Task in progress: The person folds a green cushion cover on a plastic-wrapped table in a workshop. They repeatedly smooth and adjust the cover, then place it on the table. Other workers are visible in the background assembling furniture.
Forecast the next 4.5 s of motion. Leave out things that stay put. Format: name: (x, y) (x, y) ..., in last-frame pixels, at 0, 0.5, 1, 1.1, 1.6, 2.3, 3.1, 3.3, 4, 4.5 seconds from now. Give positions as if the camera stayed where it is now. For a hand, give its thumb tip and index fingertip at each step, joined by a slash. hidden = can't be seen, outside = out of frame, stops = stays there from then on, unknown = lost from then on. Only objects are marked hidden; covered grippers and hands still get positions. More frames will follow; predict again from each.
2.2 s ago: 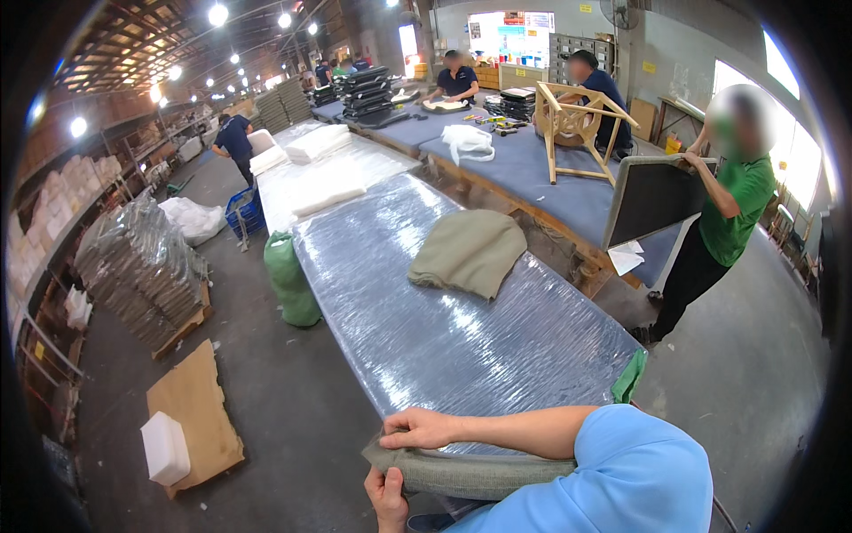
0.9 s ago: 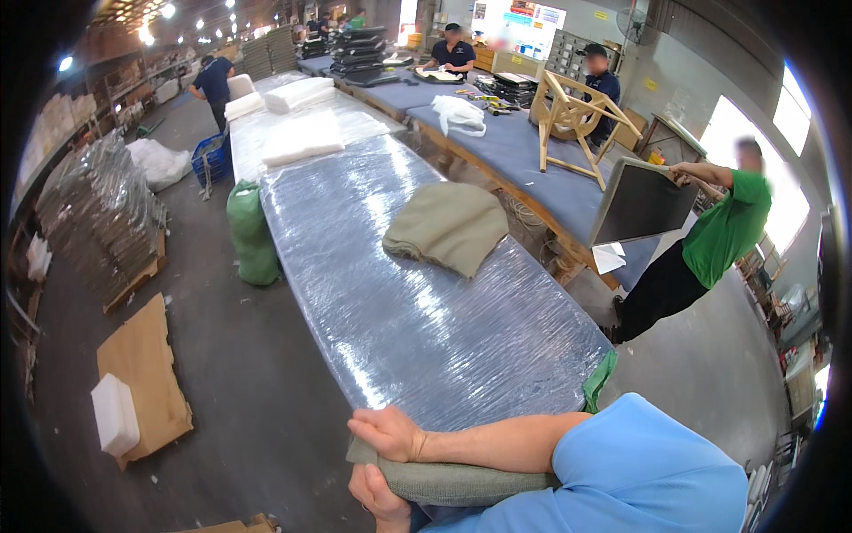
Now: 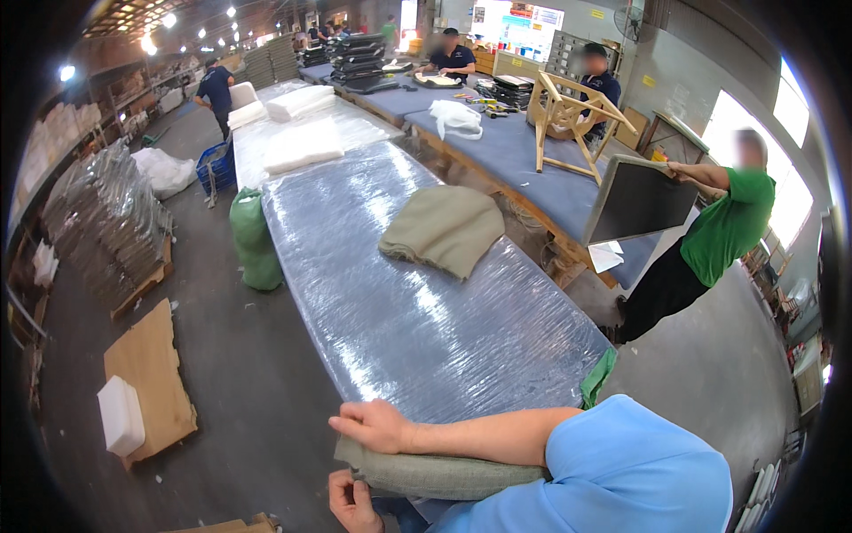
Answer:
green fabric-covered cushion: (442, 477) (436, 470) (424, 468) (424, 469) (432, 461) (444, 469) (447, 467) (448, 467) (477, 434) (449, 432)
left hand: (362, 483)/(350, 468) (376, 471)/(370, 467) (335, 449)/(332, 436) (327, 447)/(327, 428) (311, 423)/(317, 404) (398, 476)/(356, 430) (374, 470)/(326, 430) (408, 488)/(349, 469) (441, 399)/(398, 358) (442, 380)/(444, 363)
right hand: (334, 422)/(355, 431) (347, 403)/(373, 418) (331, 402)/(365, 426) (331, 408)/(363, 429) (333, 406)/(359, 424) (360, 395)/(340, 395) (361, 419)/(334, 400) (420, 425)/(387, 409) (484, 364)/(453, 346) (495, 376)/(478, 363)

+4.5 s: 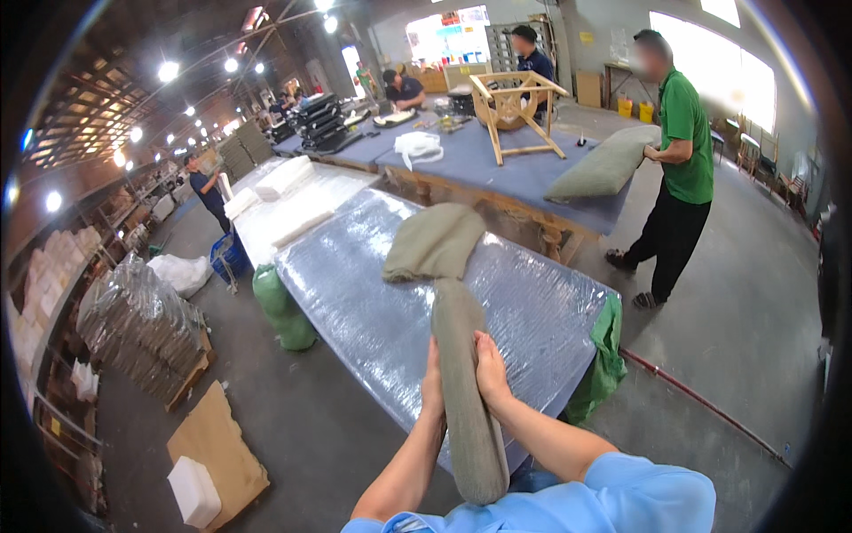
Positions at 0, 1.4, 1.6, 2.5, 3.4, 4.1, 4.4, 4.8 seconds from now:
green fabric-covered cushion: (465, 393) (487, 384) (485, 385) (480, 377) (476, 377) (470, 384) (475, 373) (477, 376)
left hand: (436, 345)/(443, 337) (485, 289)/(481, 283) (485, 284)/(482, 283) (431, 287)/(448, 276) (457, 257)/(461, 257) (463, 251)/(459, 247) (438, 258)/(445, 254) (465, 256)/(465, 250)
right hand: (489, 336)/(478, 334) (505, 334)/(493, 335) (503, 333)/(492, 334) (491, 295)/(483, 285) (479, 253)/(470, 244) (476, 247)/(470, 240) (479, 249)/(478, 242) (484, 251)/(474, 244)

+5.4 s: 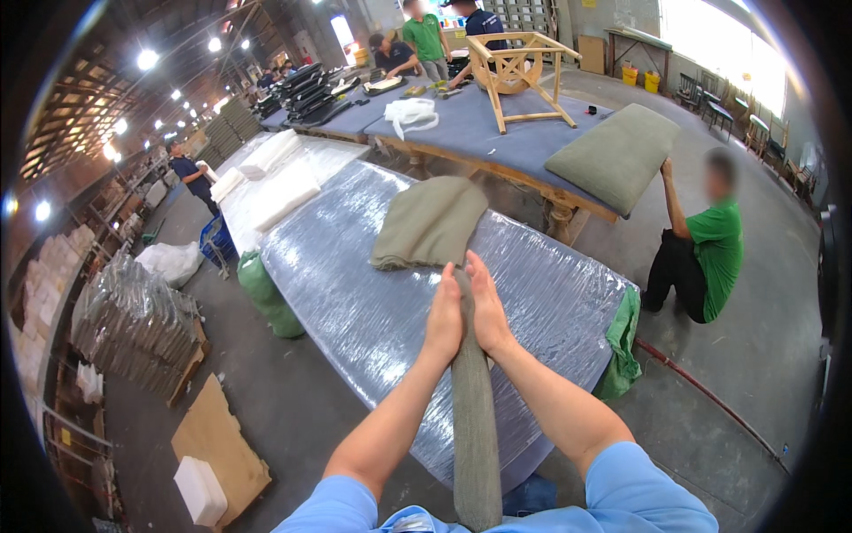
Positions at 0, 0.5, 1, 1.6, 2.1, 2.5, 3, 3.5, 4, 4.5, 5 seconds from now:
left hand: (448, 277)/(447, 263) (482, 275)/(470, 253) (468, 280)/(456, 259) (478, 282)/(461, 258) (457, 293)/(445, 268) (448, 282)/(445, 260) (447, 272)/(439, 253) (430, 254)/(440, 250) (419, 255)/(436, 257) (428, 270)/(458, 286) (441, 284)/(464, 310)
right hand: (480, 268)/(469, 255) (499, 270)/(485, 248) (482, 276)/(474, 254) (486, 276)/(475, 255) (475, 283)/(467, 261) (462, 277)/(457, 251) (467, 264)/(457, 242) (463, 244)/(452, 234) (467, 249)/(456, 244) (469, 250)/(467, 286) (471, 263)/(471, 289)

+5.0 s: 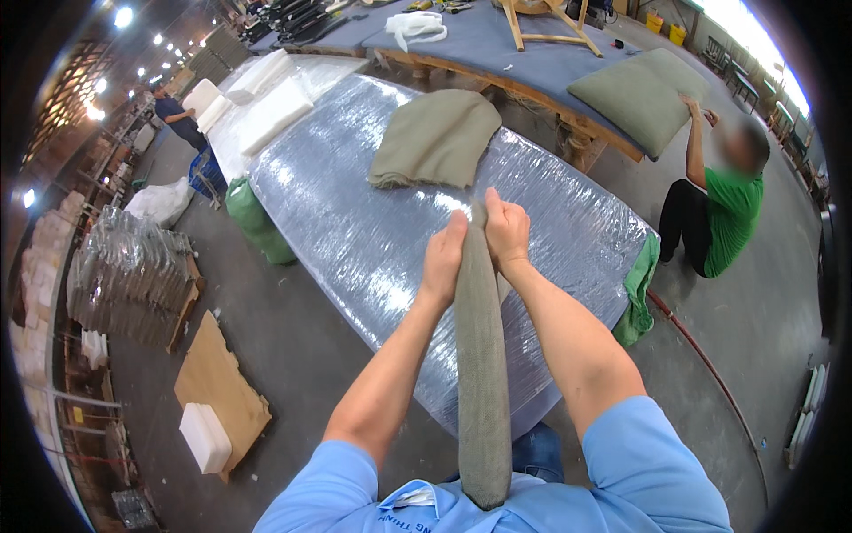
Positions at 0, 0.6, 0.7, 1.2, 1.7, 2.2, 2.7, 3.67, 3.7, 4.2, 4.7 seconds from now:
green fabric-covered cushion: (481, 357) (492, 352) (491, 346) (478, 346) (487, 339) (486, 343) (490, 338) (503, 334) (505, 335) (502, 324) (507, 334)
left hand: (455, 210)/(481, 242) (465, 209)/(482, 235) (463, 204)/(479, 225) (451, 205)/(454, 200) (484, 212)/(487, 223) (473, 204)/(474, 228) (462, 209)/(473, 220) (490, 158)/(471, 189) (492, 158)/(473, 188) (487, 177)/(500, 197) (524, 200)/(516, 214)
right hand: (489, 186)/(486, 216) (486, 184)/(487, 206) (485, 179)/(487, 203) (470, 178)/(475, 205) (479, 161)/(488, 195) (472, 165)/(475, 187) (472, 157)/(479, 187) (497, 193)/(487, 207) (499, 194)/(489, 208) (504, 163)/(499, 185) (504, 157)/(514, 185)

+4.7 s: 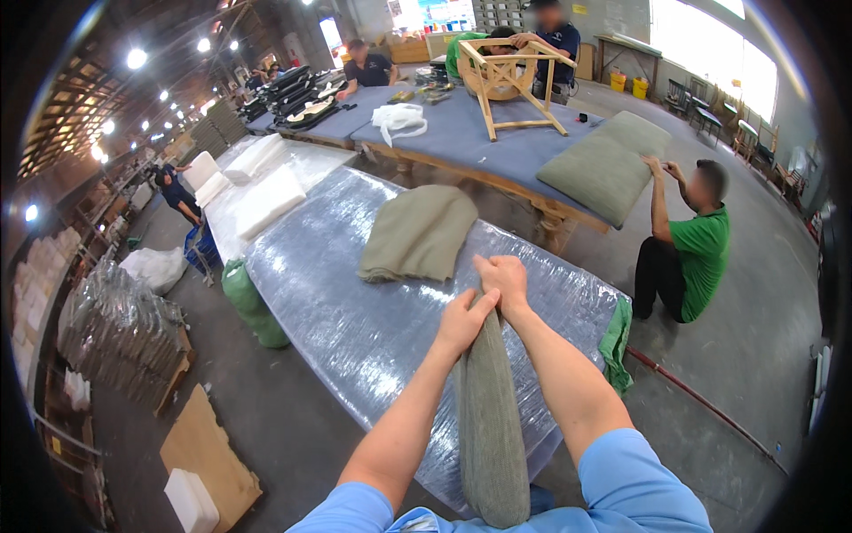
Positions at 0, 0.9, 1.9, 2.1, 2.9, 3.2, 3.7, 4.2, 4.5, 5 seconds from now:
green fabric-covered cushion: (489, 406) (477, 408) (471, 403) (471, 402) (436, 394) (441, 397) (440, 401) (455, 401) (448, 424) (485, 438)
left hand: (496, 292)/(490, 304) (458, 294)/(459, 308) (425, 269)/(416, 270) (442, 314)/(432, 291) (456, 407)/(415, 361) (458, 443)/(435, 408) (460, 487)/(443, 467) (459, 500)/(419, 470) (407, 468)/(364, 430) (483, 446)/(496, 422)
right hand: (479, 256)/(488, 279) (445, 259)/(455, 275) (481, 489)/(520, 437) (477, 465)/(522, 406) (465, 383)/(447, 355) (469, 367)/(450, 359) (456, 315)/(446, 310) (478, 284)/(485, 281) (575, 363)/(568, 363) (532, 443)/(512, 442)

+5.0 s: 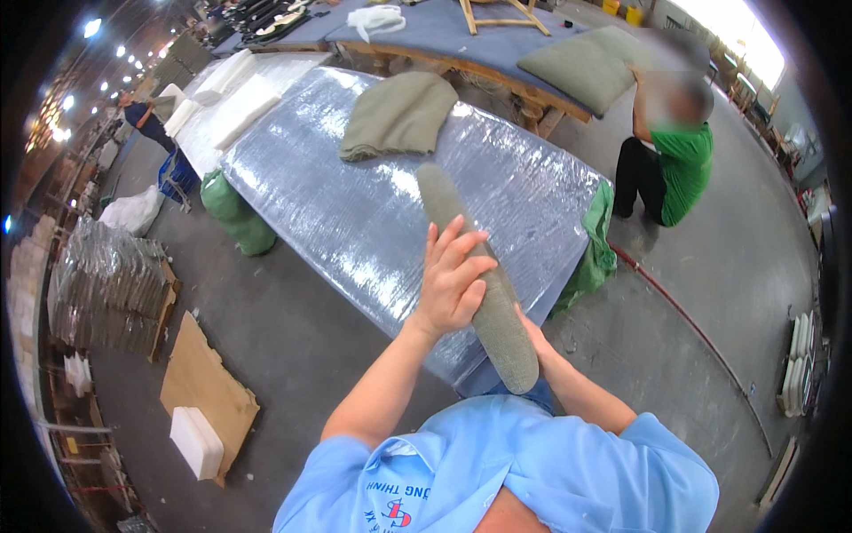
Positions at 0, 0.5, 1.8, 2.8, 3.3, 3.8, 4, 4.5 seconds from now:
green fabric-covered cushion: (482, 286) (472, 288) (449, 221) (439, 273) (445, 264) (443, 262) (448, 254) (448, 250)
left hand: (484, 276)/(495, 255) (434, 278)/(446, 256) (424, 235)/(433, 219) (407, 213)/(400, 193) (411, 157)/(420, 158) (388, 144)/(402, 141) (396, 148)/(402, 144) (396, 132)/(403, 140)
right hand: (528, 300)/(507, 303) (500, 259)/(483, 242) (473, 210)/(461, 190) (423, 169)/(437, 139) (425, 148)/(428, 137) (434, 158)/(434, 158) (440, 148)/(441, 147) (412, 140)/(406, 152)

